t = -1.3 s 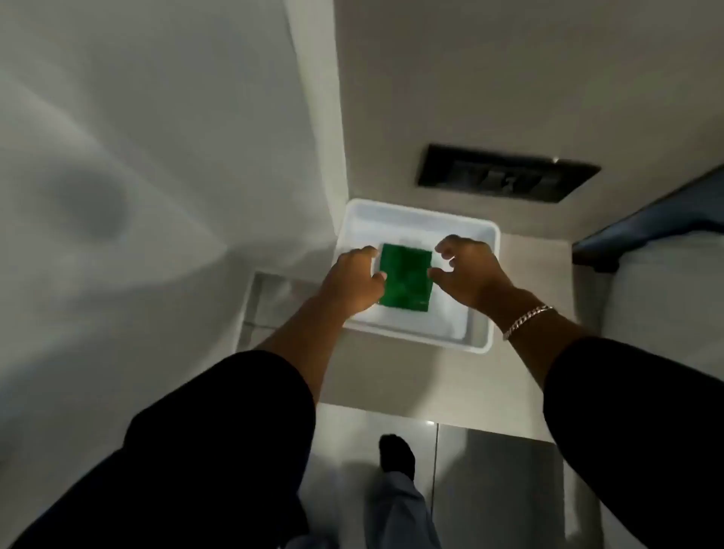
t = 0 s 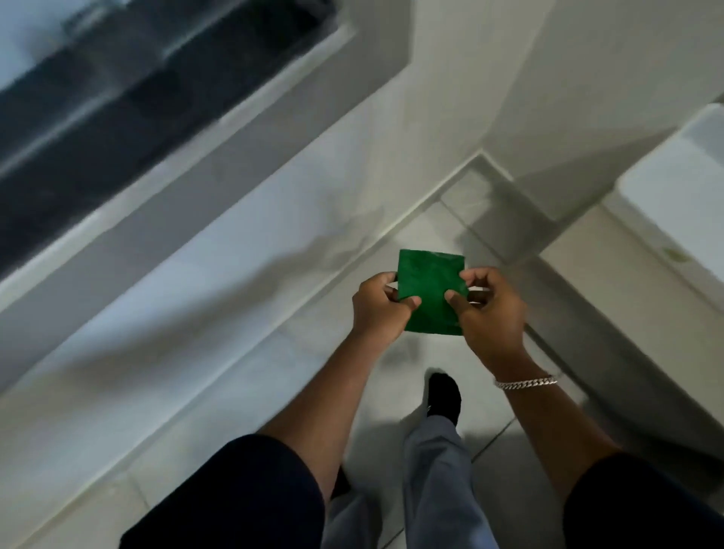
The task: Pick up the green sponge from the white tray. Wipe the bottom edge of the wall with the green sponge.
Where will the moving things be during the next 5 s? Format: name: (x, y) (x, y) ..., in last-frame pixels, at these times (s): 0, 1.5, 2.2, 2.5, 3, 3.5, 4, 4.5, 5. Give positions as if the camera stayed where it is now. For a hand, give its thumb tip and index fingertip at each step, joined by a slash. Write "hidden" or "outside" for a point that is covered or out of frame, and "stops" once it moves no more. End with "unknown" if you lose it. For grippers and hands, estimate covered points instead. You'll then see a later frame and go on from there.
green sponge: (431, 292) (295, 337) (288, 347) (304, 331) (303, 333) (289, 343) (281, 351) (287, 346) (299, 334)
left hand: (418, 299)/(406, 278) (256, 397)/(225, 393) (256, 398)/(224, 393) (256, 400)/(224, 393) (249, 406)/(215, 399) stops
right hand: (451, 293)/(463, 278) (279, 344)/(300, 323) (275, 358)/(289, 333) (287, 334)/(310, 314) (286, 336)/(309, 317) (274, 347)/(297, 326) (264, 357)/(287, 336) (271, 350)/(294, 330) (285, 339)/(307, 319)

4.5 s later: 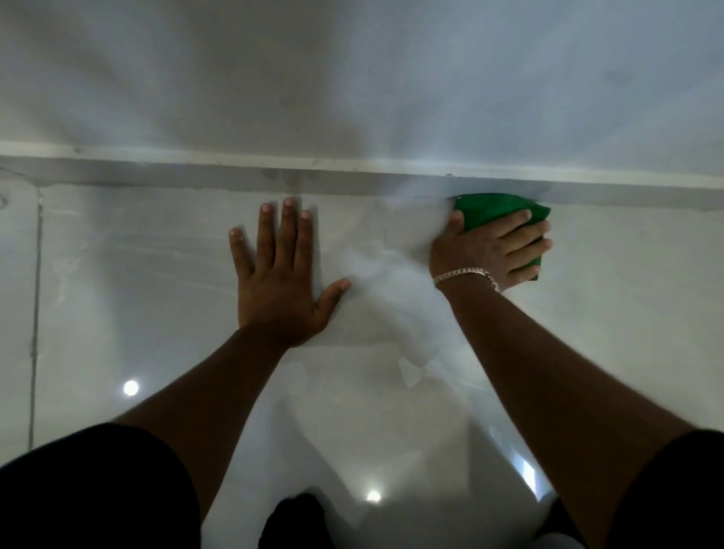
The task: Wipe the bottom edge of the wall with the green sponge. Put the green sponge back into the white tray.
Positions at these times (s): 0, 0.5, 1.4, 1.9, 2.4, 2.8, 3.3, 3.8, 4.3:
green sponge: (499, 234) (535, 232) (430, 227) (594, 229) (479, 231) (533, 237) (671, 243) hidden hidden
left hand: (345, 279)/(303, 213) (343, 279)/(303, 213) (343, 279)/(303, 213) (347, 278)/(300, 216) (350, 283)/(310, 217) (334, 280)/(300, 214) (380, 275)/(332, 216) unknown
right hand: (461, 215)/(535, 218) (497, 216)/(573, 219) (390, 210)/(463, 205) (563, 213)/(629, 214) (445, 237)/(493, 204) (505, 252)/(539, 207) (664, 244)/(676, 242) unknown

